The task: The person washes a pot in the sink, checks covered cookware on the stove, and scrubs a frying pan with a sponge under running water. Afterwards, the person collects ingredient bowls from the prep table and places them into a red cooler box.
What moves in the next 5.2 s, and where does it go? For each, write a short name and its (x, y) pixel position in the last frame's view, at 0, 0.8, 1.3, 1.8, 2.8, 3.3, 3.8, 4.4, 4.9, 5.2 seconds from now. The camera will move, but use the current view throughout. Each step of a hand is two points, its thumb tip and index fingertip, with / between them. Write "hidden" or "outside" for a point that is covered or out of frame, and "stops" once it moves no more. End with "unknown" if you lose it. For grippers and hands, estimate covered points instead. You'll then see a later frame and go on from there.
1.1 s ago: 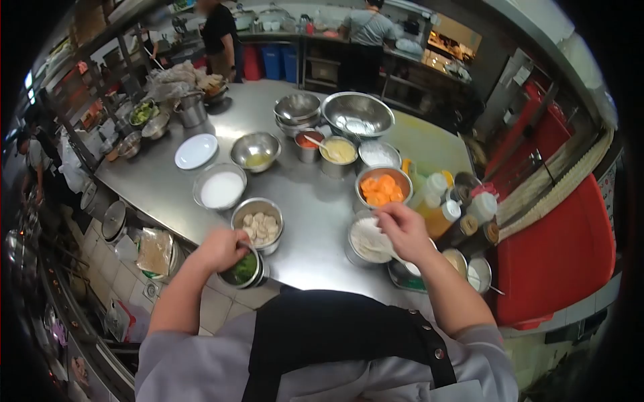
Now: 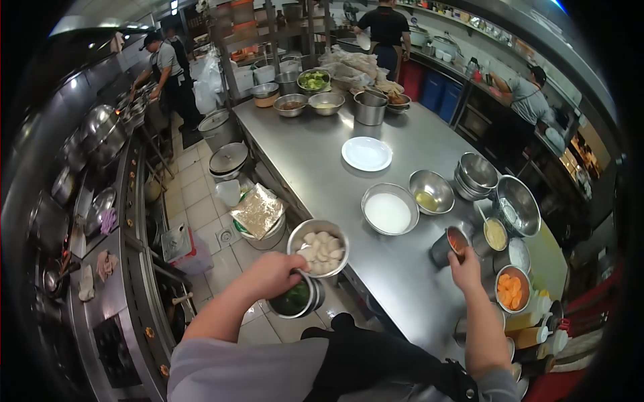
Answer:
steel container of pale mushroom slices: (318, 249) outside hidden hidden hidden (554, 384) stops
steel container of chopped greens: (295, 296) outside hidden hidden hidden (541, 395) (546, 400) stops
small steel cup of carrot strips: (450, 246) outside hidden hidden hidden hidden (540, 396) (543, 379) stops
left hand: (297, 278)/(303, 269) outside unknown

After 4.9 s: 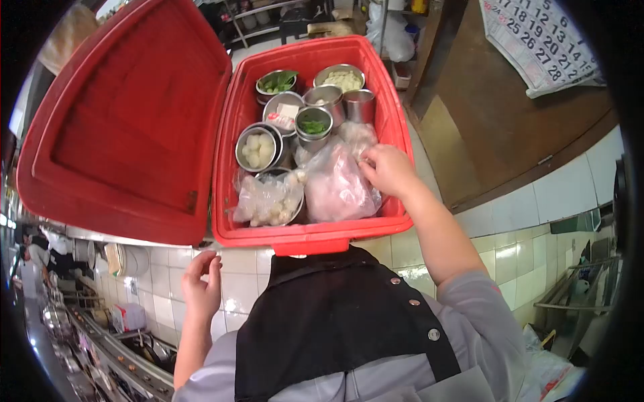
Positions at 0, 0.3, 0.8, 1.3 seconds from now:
left hand: (215, 261)/(215, 255) (222, 289)/(218, 280) (183, 325)/(181, 319) (158, 340)/(158, 339)
right hand: (364, 164)/(366, 159) (367, 159)/(366, 159) (158, 295)/(157, 295) (66, 224)/(67, 222)

